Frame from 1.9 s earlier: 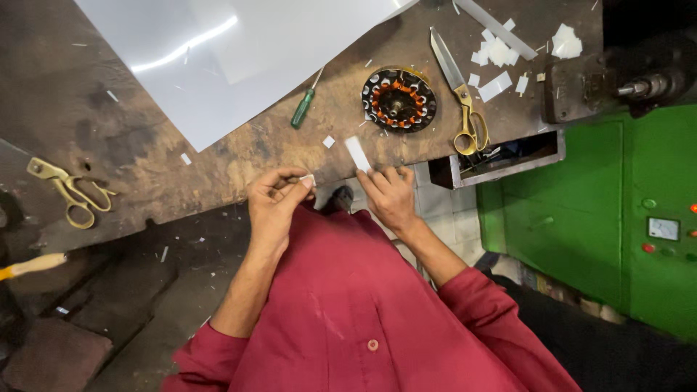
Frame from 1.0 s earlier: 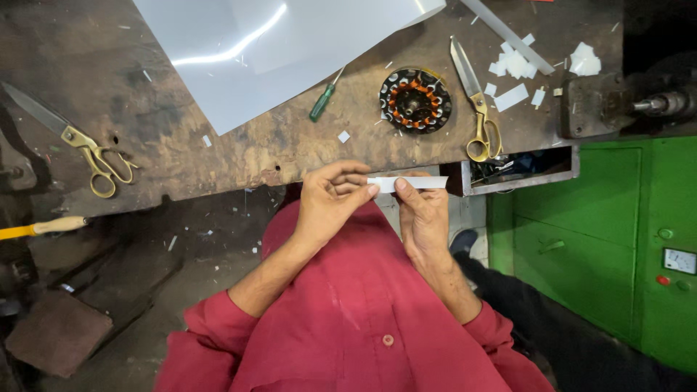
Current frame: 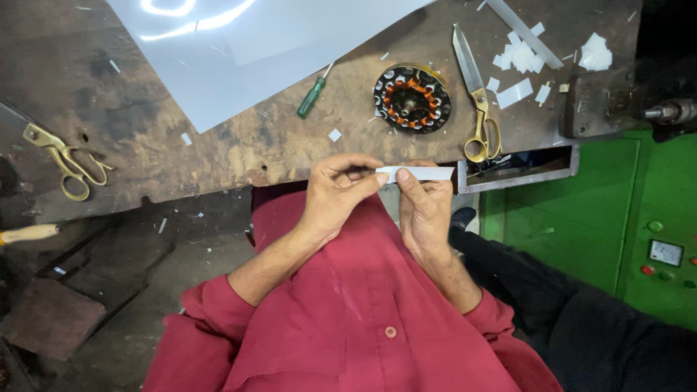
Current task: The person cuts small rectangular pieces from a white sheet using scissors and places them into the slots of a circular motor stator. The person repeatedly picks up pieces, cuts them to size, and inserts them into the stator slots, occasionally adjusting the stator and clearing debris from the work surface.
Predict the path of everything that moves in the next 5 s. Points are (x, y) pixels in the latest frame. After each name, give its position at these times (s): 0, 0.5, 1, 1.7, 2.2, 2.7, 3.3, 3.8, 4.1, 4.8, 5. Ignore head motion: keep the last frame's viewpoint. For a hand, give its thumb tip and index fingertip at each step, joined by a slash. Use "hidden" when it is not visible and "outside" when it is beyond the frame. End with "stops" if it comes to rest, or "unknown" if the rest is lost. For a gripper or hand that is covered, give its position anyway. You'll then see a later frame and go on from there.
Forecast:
gold-handled scissors: (479, 100) (479, 100) (479, 100) (479, 100) (479, 100) (479, 100) (471, 115) (492, 197) (483, 167) (470, 163) (472, 124)
long white strip: (415, 173) (399, 174) (344, 103) stops
short white strip: (514, 94) (514, 94) (514, 94) (508, 153) (404, 176) (418, 164) (446, 148) (472, 97) (483, 99) (444, 83) (444, 83)
small white insulation piece: (383, 174) (350, 129) (320, 88) (366, 169) (387, 173) (402, 161) (452, 146) (489, 99) (503, 98) (490, 94) (487, 77)
left hand: (380, 179)/(380, 164) (367, 177)/(363, 166) (313, 87)/(309, 78) (360, 168)/(365, 158) (383, 177)/(388, 171) (401, 164)/(401, 151) (452, 150)/(449, 137) (490, 105)/(483, 88) (503, 108)/(497, 92) (497, 96)/(487, 88) (485, 85)/(481, 72)
right hand: (403, 174)/(408, 165) (390, 171)/(391, 164) (526, 126)/(533, 107) (506, 157)/(512, 145) (402, 177)/(405, 166) (426, 163)/(426, 149) (470, 162)/(478, 139) (517, 243)/(481, 232) (489, 211)/(477, 210) (460, 183)/(469, 190) (466, 163)/(484, 155)

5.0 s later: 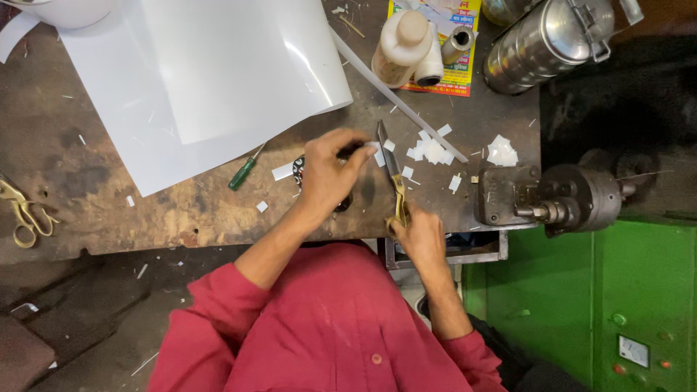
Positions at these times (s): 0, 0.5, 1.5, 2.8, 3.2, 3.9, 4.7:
circular motor stator: (304, 175) (304, 175) (328, 163) (337, 168) stops
gold-handled scissors: (397, 183) (388, 158) stops
small white insulation piece: (372, 146) (342, 215) (347, 178) hidden hidden hidden hidden
left hand: (371, 152)/(367, 142) (306, 185)/(303, 157) (327, 171)/(331, 159) (330, 181)/(338, 159) (330, 180)/(337, 159) (323, 178)/(331, 157) (322, 162)/(327, 143)
right hand: (389, 216)/(405, 209) (348, 216)/(351, 211) (344, 175)/(354, 182) (339, 166)/(340, 163) (340, 169)/(344, 170) (346, 165)/(372, 143) (362, 167)/(368, 151)

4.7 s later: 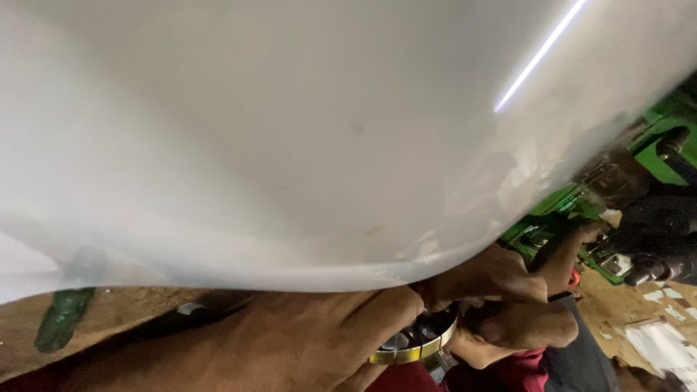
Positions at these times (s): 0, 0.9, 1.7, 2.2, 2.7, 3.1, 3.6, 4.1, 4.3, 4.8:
circular motor stator: (414, 338) (408, 339) (405, 352) (391, 328) (387, 325) (393, 330) (390, 349) (395, 361) (396, 357) (399, 356)
small white insulation piece: hidden hidden hidden (480, 269) (451, 292) (417, 319) (408, 324) hidden hidden hidden
small white insulation piece: hidden hidden hidden hidden hidden hidden hidden (477, 255) (434, 273) (431, 308)
left hand: (392, 343)/(409, 294) (409, 368)/(437, 347) (412, 358)/(421, 340) (395, 323)/(418, 319) (391, 322)/(411, 315) (398, 327)/(416, 327) (407, 361)/(432, 360) (420, 363)/(413, 345) (421, 362)/(416, 339) (413, 355)/(438, 343)
right hand: (426, 268)/(449, 244) (418, 332)/(444, 351) (478, 272)/(487, 262) (442, 285)/(485, 273) (446, 287)/(458, 291) (410, 322)/(418, 322) (422, 327)/(432, 317) (428, 276)/(474, 269) (416, 274)/(439, 282) (418, 315)/(431, 307)

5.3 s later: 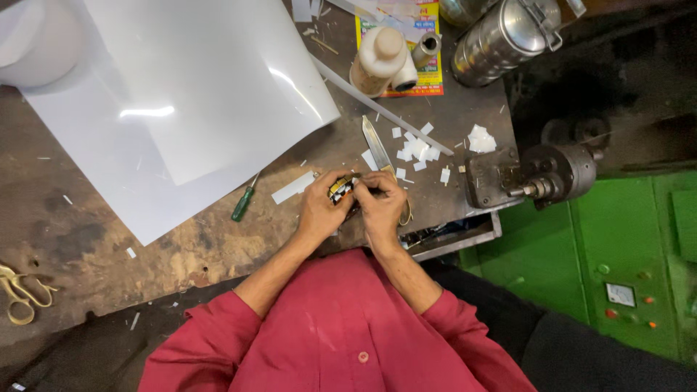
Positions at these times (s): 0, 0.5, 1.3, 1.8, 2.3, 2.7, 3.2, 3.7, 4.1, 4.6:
small white insulation piece: (419, 166) (419, 166) (419, 166) (419, 166) (419, 166) (419, 166) (419, 166) (426, 178) (396, 182) (356, 186)
left hand: (352, 193)/(348, 174) (349, 190)/(348, 172) (353, 183)/(348, 177) (350, 186)/(345, 179) (348, 194)/(340, 190) (350, 193)/(344, 187) (354, 190)/(348, 187) (356, 186)/(345, 164) (360, 191)/(353, 162) (357, 191)/(353, 175)
right hand: (357, 185)/(360, 188) (353, 184)/(355, 179) (388, 197)/(389, 190) (378, 196)/(378, 188) (360, 191)/(356, 186) (383, 192)/(379, 181) (378, 213)/(379, 193) (426, 211)/(427, 177) (433, 227)/(432, 220) (364, 194)/(365, 189)

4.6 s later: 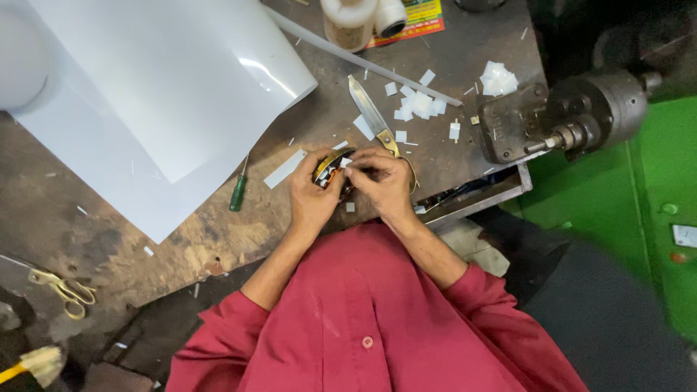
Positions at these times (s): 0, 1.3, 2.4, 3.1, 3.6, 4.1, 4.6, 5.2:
small white insulation piece: hidden (425, 162) (343, 165) hidden hidden hidden hidden hidden
left hand: (342, 171)/(334, 154) (342, 163)/(335, 159) (341, 175)/(333, 156) (341, 169)/(334, 158) (342, 162)/(335, 153) (341, 162)/(334, 152) (345, 162)/(337, 153) (343, 164)/(321, 136)
right hand: (350, 172)/(350, 167) (426, 205)/(425, 173) (344, 168)/(347, 167) (342, 164)/(344, 158) (407, 151)/(409, 144) (355, 156)/(345, 142) (357, 164)/(345, 149) (429, 187)/(425, 146)

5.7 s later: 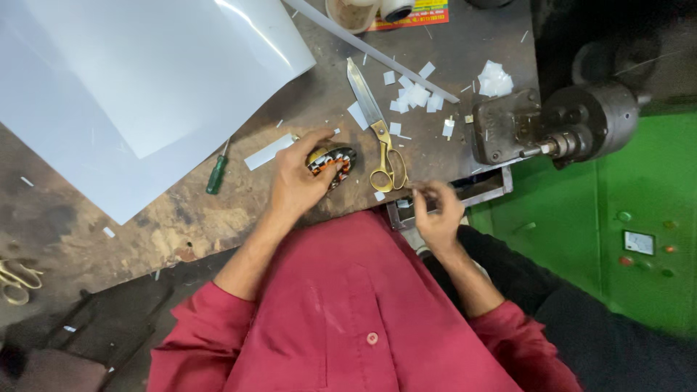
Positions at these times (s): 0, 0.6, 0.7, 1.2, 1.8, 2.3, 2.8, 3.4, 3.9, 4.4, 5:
circular motor stator: (331, 164) (326, 152) (326, 152) (321, 151) (328, 155) (334, 158) (323, 150) (330, 149) (330, 158) stops
small white insulation piece: (382, 136) (336, 146) (336, 144) (329, 142) hidden hidden hidden hidden hidden hidden hidden
small white insulation piece: hidden hidden hidden hidden (405, 134) (421, 171) (335, 144) hidden hidden hidden hidden
small white insulation piece: hidden hidden hidden hidden hidden hidden hidden hidden hidden (422, 131) (436, 185)
left hand: (335, 163)/(332, 130) (333, 155)/(324, 135) (333, 154)/(324, 136) (332, 152)/(322, 138) (335, 143)/(327, 137) (337, 147)/(330, 141) (332, 152)/(321, 130) (333, 151)/(331, 131) stops
right hand: (414, 190)/(418, 178) (341, 152)/(341, 150) (338, 149)/(340, 149) (336, 146)/(338, 138) (418, 176)/(415, 138) (419, 178)/(421, 167) (339, 152)/(341, 149) (342, 142)/(345, 142) (400, 132)/(401, 122) (419, 174)/(423, 133) (435, 193)/(434, 185)

